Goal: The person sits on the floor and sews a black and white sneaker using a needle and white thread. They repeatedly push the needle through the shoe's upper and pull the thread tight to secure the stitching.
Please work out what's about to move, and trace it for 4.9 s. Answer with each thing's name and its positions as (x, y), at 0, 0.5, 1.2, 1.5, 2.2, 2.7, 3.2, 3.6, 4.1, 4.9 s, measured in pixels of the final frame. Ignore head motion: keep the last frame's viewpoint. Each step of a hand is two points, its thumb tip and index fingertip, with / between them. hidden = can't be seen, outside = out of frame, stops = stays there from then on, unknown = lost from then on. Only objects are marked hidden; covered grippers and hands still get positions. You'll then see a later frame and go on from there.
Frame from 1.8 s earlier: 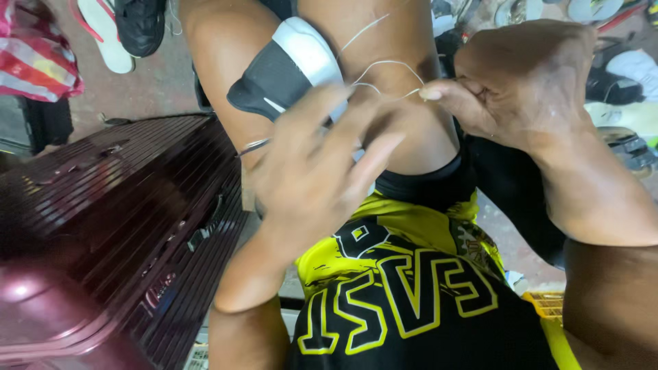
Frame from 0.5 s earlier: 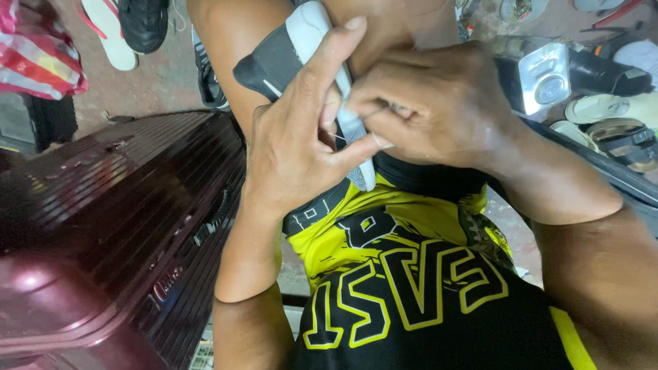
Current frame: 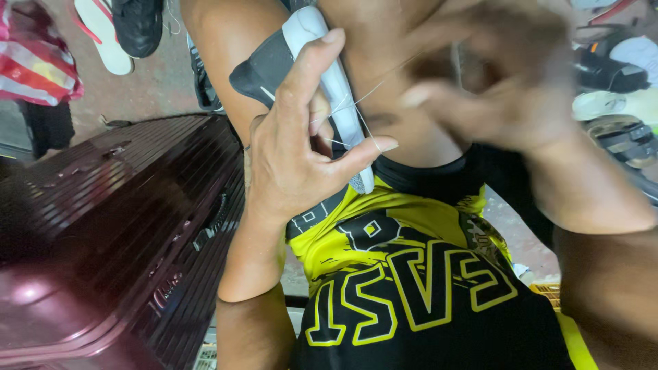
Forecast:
black and white sneaker: (306, 84) (286, 89) (302, 86) (303, 99) (299, 94) (304, 97) (303, 94) (308, 91) (305, 97) (281, 120)
wooden-handled needle awl: (458, 72) (452, 76) (443, 83) (439, 86) (385, 76) (423, 101) (414, 77) (451, 54) (419, 15) (431, 65)
white thread: (360, 103) (366, 88) (351, 97) (390, 77) (362, 76) (367, 81) (364, 91) (356, 86) (359, 90) (344, 68)
left hand: (390, 146)/(322, 44) (379, 148)/(307, 56) (350, 130)/(306, 63) (256, 123)/(260, 123) (170, 128)/(159, 165) (280, 127)/(266, 140) (262, 118)/(247, 147) (275, 128)/(268, 127) (276, 125)/(255, 143) (239, 119)/(240, 75)
right hand: (433, 87)/(440, 74) (548, 24)/(546, 16) (400, 104)/(390, 83) (415, 120)/(411, 54) (331, 113)/(351, 51) (403, 151)/(399, 46) (391, 91)/(403, 82) (427, 24)/(431, 55) (379, 17)/(398, 57) (437, 70)/(415, 51)

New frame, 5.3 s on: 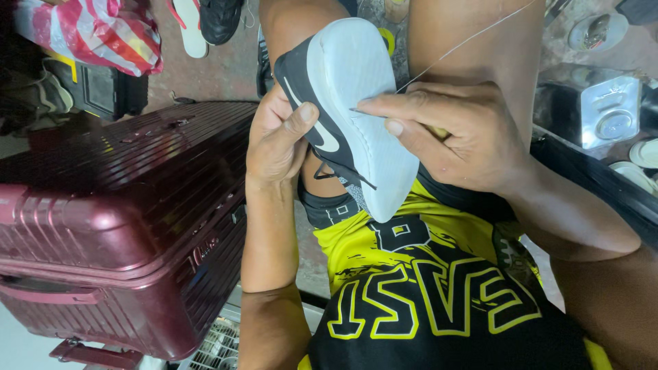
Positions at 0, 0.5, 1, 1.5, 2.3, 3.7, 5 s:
black and white sneaker: (344, 113) (346, 109) (362, 96) (355, 91) (350, 89) (370, 94) (366, 95)
wooden-handled needle awl: (411, 123) (425, 123) (461, 93) (447, 88) (425, 73) (456, 78) (437, 82)
white thread: (447, 53) (447, 53) (447, 53) (447, 53) (466, 17) (481, 17) (468, 25)
left hand: (311, 107)/(321, 73) (327, 114)/(332, 86) (376, 113)/(372, 96) (372, 113)/(362, 95) (336, 116)/(326, 114) (335, 100)/(339, 114) (334, 105)/(335, 123)
right hand: (390, 121)/(369, 102) (405, 121)/(385, 104) (442, 93)/(427, 79) (444, 93)/(437, 84) (404, 85)/(407, 74) (432, 89)/(431, 74) (421, 88)/(434, 71)

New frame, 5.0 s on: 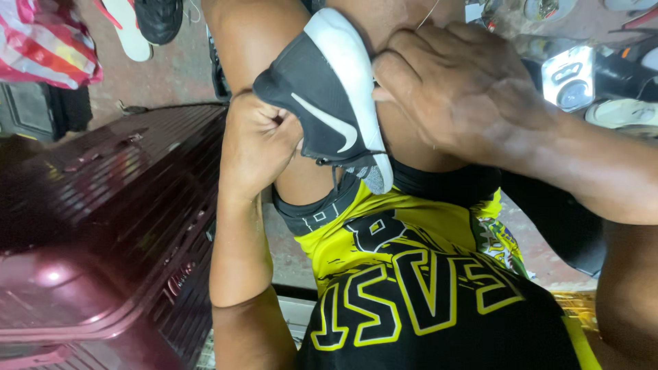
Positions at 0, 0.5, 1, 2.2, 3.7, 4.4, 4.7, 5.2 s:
black and white sneaker: (329, 101) (327, 95) (329, 95) (345, 106) stops
wooden-handled needle awl: (401, 87) (412, 67) (521, 7) (497, 92) (478, 40) (472, 44) stops
white thread: (427, 16) (384, 70) (421, 49) (398, 94) (385, 71) (379, 50) (389, 71) (383, 62)
left hand: (296, 115)/(299, 134) (303, 109)/(303, 128) (281, 110)/(282, 104) (321, 103)/(318, 58) (383, 73)/(375, 64) (410, 78)/(398, 59) (393, 77)/(387, 68) (396, 76)/(387, 59)
right hand: (386, 95)/(396, 77) (386, 82)/(443, 54) (492, 32)/(535, 28) (442, 98)/(448, 93) (416, 48)/(422, 49) stops

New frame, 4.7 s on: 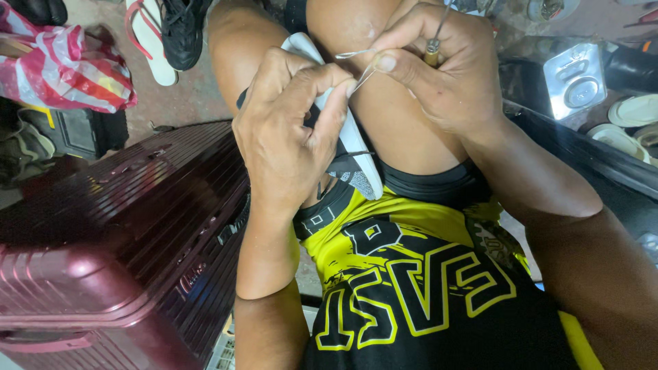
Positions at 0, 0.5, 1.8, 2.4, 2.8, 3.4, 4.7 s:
black and white sneaker: (319, 113) (319, 113) (299, 107) (304, 105) (314, 111) (304, 106) (308, 110)
wooden-handled needle awl: (433, 46) (430, 47) hidden hidden (410, 102) (374, 81) (432, 50)
white thread: (362, 78) (356, 71) (368, 84) (365, 107) (378, 82) (369, 81) (392, 72)
left hand: (350, 82)/(342, 74) (354, 81)/(341, 67) (391, 146)/(302, 56) (350, 133)/(310, 74) (282, 135)/(281, 136) (205, 139)/(200, 165) (279, 132)/(277, 133)

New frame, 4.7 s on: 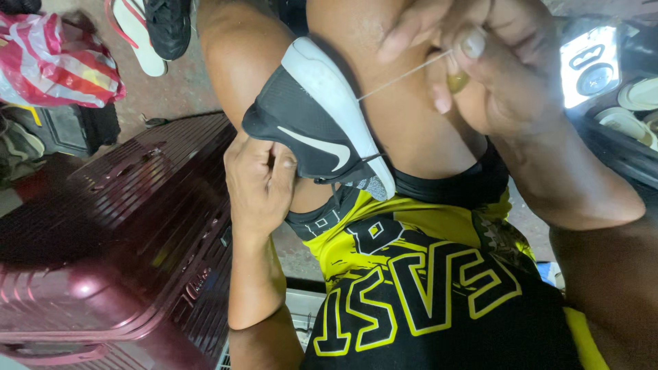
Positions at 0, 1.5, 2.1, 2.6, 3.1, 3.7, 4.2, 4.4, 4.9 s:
black and white sneaker: (314, 118) (297, 141) (293, 149) (319, 134) (304, 125) (290, 113) (330, 116) (346, 111) (346, 116)
wooden-handled needle awl: (456, 76) (459, 127) (359, 157) (424, 132) (404, 99) (377, 97) (411, 81) (431, 73) (437, 76)
white thread: (401, 76) (370, 77) (402, 31) (402, 31) (402, 31) (402, 31) (269, 132) (265, 155) (319, 122)
left hand: (285, 147)/(283, 147) (260, 146)/(264, 101) (268, 151)/(273, 112) (334, 146)/(325, 121) (331, 136)/(319, 120) (313, 129)/(312, 129) (214, 155)/(228, 166) (173, 161)/(179, 164) (290, 151)/(288, 147)
right hand: (454, 41)/(436, 65) (426, 116)/(414, 96) (339, 154)/(309, 145) (406, 132)/(381, 121) (389, 115)/(370, 96) (369, 96)/(363, 97) (386, 92)/(384, 86) (403, 86)/(402, 75) (406, 92)/(407, 80)

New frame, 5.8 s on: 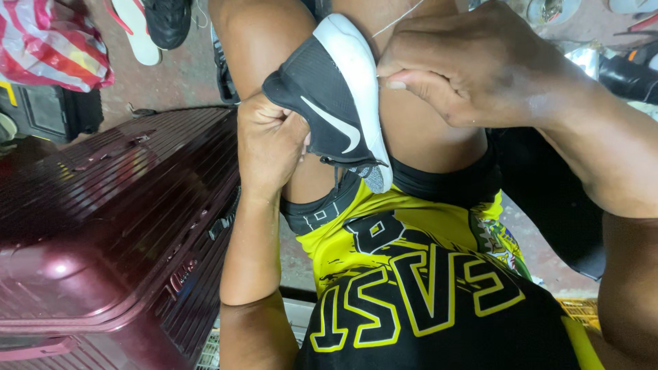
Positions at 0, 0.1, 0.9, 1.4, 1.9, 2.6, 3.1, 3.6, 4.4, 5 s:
black and white sneaker: (331, 101) (329, 99) (332, 91) (331, 82) (331, 82) (332, 109) (319, 99) (307, 90) (326, 98) (321, 96)
wooden-handled needle awl: (416, 76) (415, 75) (427, 45) (530, 27) (469, 74) (422, 105) (420, 78) (422, 79) (424, 83) (399, 63)
white thread: (396, 21) (395, 20) (390, 20) (418, 48) (391, 20) (371, 105) (373, 99) (384, 72) (387, 71) (380, 66)
left hand: (307, 102)/(311, 123) (308, 100)/(316, 117) (307, 107)/(312, 122) (259, 114)/(257, 106) (426, 74)/(422, 58) (292, 87)/(256, 23) (415, 150)/(348, 40) (415, 148)/(340, 34) (296, 124)/(294, 127) (203, 129)/(198, 148)
right hand: (391, 91)/(388, 75) (389, 88)/(390, 75) (380, 55)/(410, 24) (486, 36)/(542, 29) (437, 103)/(481, 70) (405, 125)/(407, 123) (422, 79)/(431, 60) unknown

